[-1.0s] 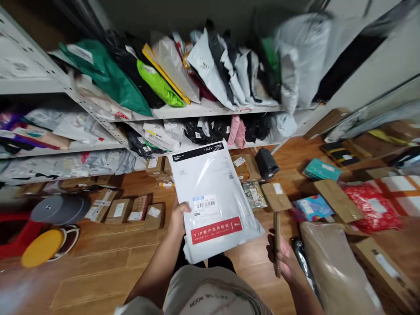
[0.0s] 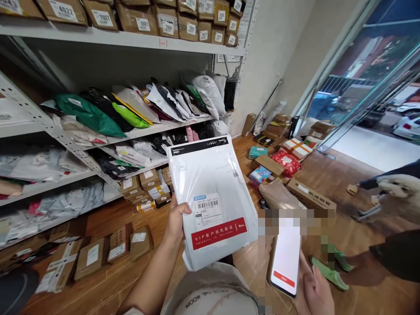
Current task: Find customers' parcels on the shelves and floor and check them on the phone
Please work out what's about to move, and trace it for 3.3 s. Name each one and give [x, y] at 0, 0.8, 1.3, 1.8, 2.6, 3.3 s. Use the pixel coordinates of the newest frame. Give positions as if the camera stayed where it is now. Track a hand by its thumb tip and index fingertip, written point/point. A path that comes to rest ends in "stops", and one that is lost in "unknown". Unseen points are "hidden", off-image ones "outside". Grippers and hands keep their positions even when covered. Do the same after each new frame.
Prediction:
white plastic mailer with red stripe: [211, 199] [287, 214] [335, 226] [353, 231] [341, 230] [340, 232]
smartphone: [286, 258] [333, 264] [392, 279] [417, 302] outside outside
left hand: [189, 209]/[187, 188] [248, 217]/[238, 204] [289, 229]/[276, 213] [305, 235]/[290, 219] [299, 235]/[284, 215] [298, 237]/[285, 220]
right hand: [305, 265]/[295, 252] [340, 242]/[328, 247] [413, 273]/[381, 261] outside/[395, 277] outside/[405, 278] outside/[400, 280]

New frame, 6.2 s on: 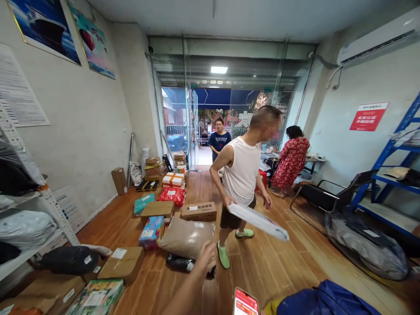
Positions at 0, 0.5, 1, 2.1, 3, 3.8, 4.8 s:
left hand: [213, 248]/[209, 246] outside outside outside outside outside outside

